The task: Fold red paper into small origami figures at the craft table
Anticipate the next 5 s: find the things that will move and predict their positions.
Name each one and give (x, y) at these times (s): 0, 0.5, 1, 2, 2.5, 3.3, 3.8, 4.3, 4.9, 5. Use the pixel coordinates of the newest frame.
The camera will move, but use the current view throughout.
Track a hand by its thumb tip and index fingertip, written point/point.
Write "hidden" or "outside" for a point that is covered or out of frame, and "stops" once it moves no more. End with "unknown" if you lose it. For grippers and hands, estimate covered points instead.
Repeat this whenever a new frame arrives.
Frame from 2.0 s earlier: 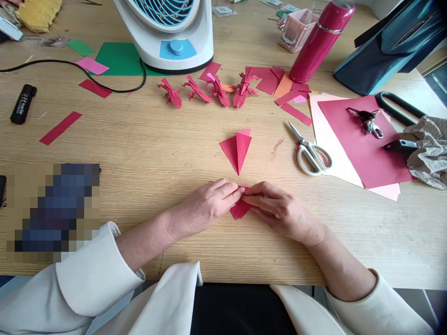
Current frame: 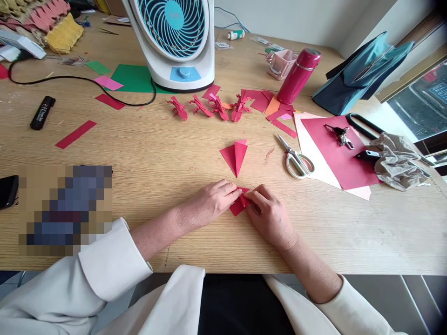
right hand: (249, 201)/(242, 201) (249, 197)/(245, 199) (252, 197)/(247, 200) (248, 209)/(238, 206) (248, 210)/(236, 207) (247, 209)/(238, 209) stops

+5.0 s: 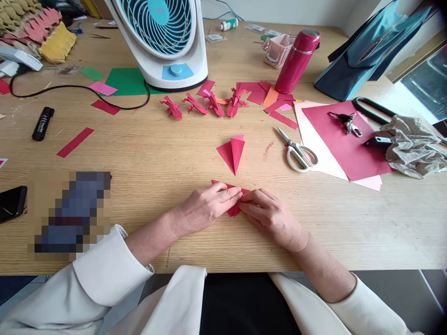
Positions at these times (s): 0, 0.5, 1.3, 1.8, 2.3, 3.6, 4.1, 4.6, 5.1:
red origami paper: (234, 204) (233, 203) (235, 203) (236, 204) (235, 204) (233, 204) (235, 201) (232, 195) (218, 185)
left hand: (227, 203)/(241, 195) (222, 206)/(242, 198) (222, 208)/(241, 202) (222, 209)/(236, 205) (223, 208)/(236, 205) (224, 208)/(239, 204) (235, 206)/(237, 192) (234, 196)/(234, 184) (227, 181)/(218, 182)
right hand: (247, 209)/(236, 210) (247, 211)/(234, 209) (248, 211)/(235, 205) (247, 201)/(231, 195) (250, 207)/(233, 200) (261, 221)/(243, 221) unknown

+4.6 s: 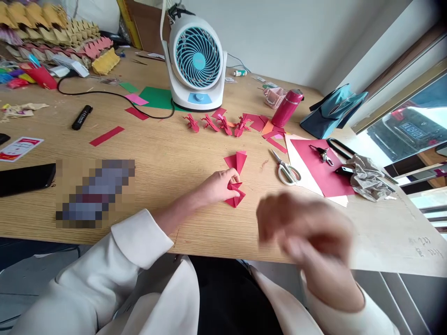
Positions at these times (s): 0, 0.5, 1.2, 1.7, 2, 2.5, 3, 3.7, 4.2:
red origami paper: (235, 194) (226, 183) (226, 183) (224, 182) (224, 179) (225, 178) (228, 179) (226, 188) (228, 191)
left hand: (237, 194)/(238, 185) (234, 180)/(225, 181) (232, 176)/(224, 180) (229, 173)/(223, 176) (228, 172)/(224, 173) (227, 170)/(222, 174) (227, 171)/(221, 177) (229, 177)/(232, 176) (227, 182)/(227, 182)

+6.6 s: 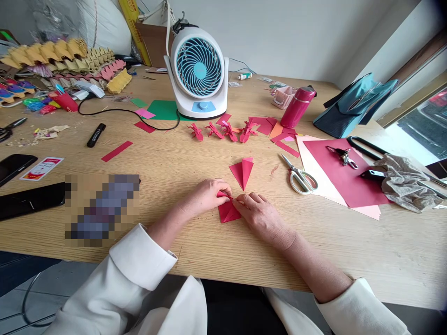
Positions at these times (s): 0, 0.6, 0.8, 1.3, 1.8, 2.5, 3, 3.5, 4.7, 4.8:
left hand: (226, 197)/(231, 198) (227, 198)/(228, 201) (227, 197)/(228, 200) (225, 195)/(225, 199) (221, 194)/(220, 198) (220, 189)/(217, 194) (224, 200)/(223, 192) (225, 199)/(224, 197) (228, 201)/(230, 202) (228, 201)/(230, 202)

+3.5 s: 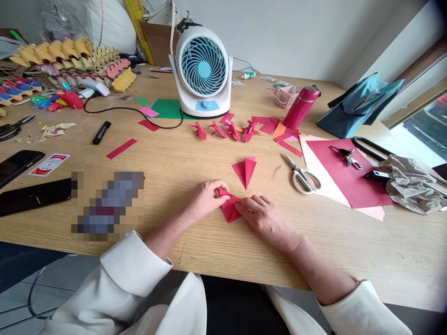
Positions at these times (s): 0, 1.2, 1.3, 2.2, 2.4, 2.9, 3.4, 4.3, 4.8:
red origami paper: (230, 207) (233, 208) (233, 208) (236, 212) stops
left hand: (227, 197)/(226, 195) (230, 199)/(233, 200) (230, 199)/(233, 200) (228, 207)/(236, 207) (229, 208)/(237, 203) (231, 202)/(232, 204) (229, 206)/(231, 211) (230, 205)/(236, 204) (230, 209)/(236, 206)

